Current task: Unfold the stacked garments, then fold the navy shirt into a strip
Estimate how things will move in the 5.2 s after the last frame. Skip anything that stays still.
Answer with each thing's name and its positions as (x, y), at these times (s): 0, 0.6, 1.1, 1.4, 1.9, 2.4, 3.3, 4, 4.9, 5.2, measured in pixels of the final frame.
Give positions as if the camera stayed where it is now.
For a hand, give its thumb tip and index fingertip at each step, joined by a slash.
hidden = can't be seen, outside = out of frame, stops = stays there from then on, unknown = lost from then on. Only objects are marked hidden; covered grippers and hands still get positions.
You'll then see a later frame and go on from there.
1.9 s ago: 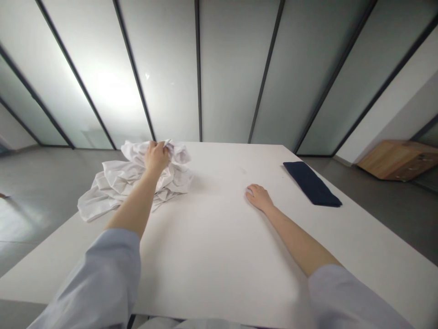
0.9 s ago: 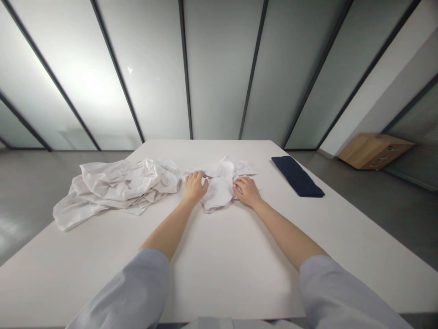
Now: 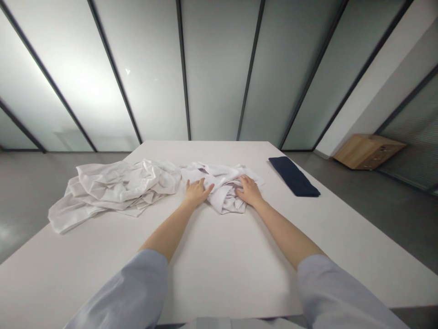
white button-up shirt: (223, 186) (221, 184) (221, 186) (224, 192) (224, 193) (227, 187) (226, 188) (224, 184) (223, 175) (224, 174)
left hand: (211, 187)/(205, 182) (217, 195)/(212, 185) (209, 194)/(213, 190) (208, 186)/(211, 180) (205, 180)/(208, 185) (179, 173)/(171, 167) (206, 184)/(204, 180) (207, 187)/(205, 189) (201, 180)/(206, 178) (202, 180)/(201, 186)
right hand: (236, 189)/(236, 180) (233, 189)/(229, 190) (235, 184)/(230, 185) (237, 187)/(237, 178) (238, 183)/(239, 185) (280, 175)/(277, 174) (268, 177)/(271, 170) (230, 200)/(230, 190) (241, 188)/(240, 184) (247, 179)/(246, 185)

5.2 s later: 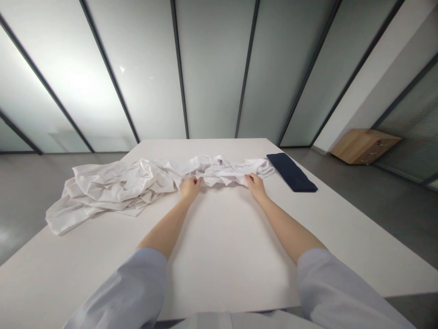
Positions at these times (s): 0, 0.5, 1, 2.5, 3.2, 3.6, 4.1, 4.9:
white button-up shirt: (222, 172) (223, 175) (221, 174) (221, 182) (222, 200) (222, 203) (221, 227) (220, 231)
left hand: (200, 178)/(199, 184) (212, 185)/(209, 179) (194, 179)/(197, 167) (195, 191)/(194, 179) (213, 210)/(205, 192) (209, 188)/(206, 179) (207, 201)/(199, 190) (207, 171)/(203, 158)
right hand: (245, 176)/(244, 182) (246, 177)/(244, 176) (236, 186)/(238, 182) (249, 193)/(247, 188) (233, 199)/(237, 187) (232, 187)/(233, 181) (232, 191)/(240, 194) (223, 167)/(226, 154)

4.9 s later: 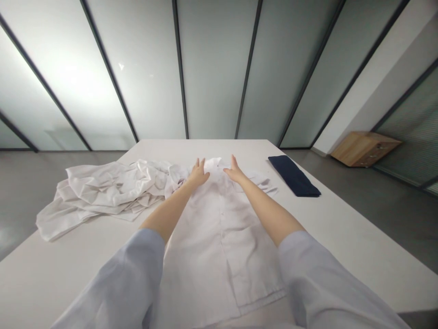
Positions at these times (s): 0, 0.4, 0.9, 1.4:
white button-up shirt: (220, 236) (220, 235) (224, 218) (225, 218)
left hand: (207, 173)/(204, 160) (217, 192)/(209, 183) (219, 190)/(212, 183) (214, 191)/(209, 182)
right hand: (224, 169)/(228, 156) (224, 193)/(226, 186) (240, 179)/(241, 174) (263, 175)/(263, 175)

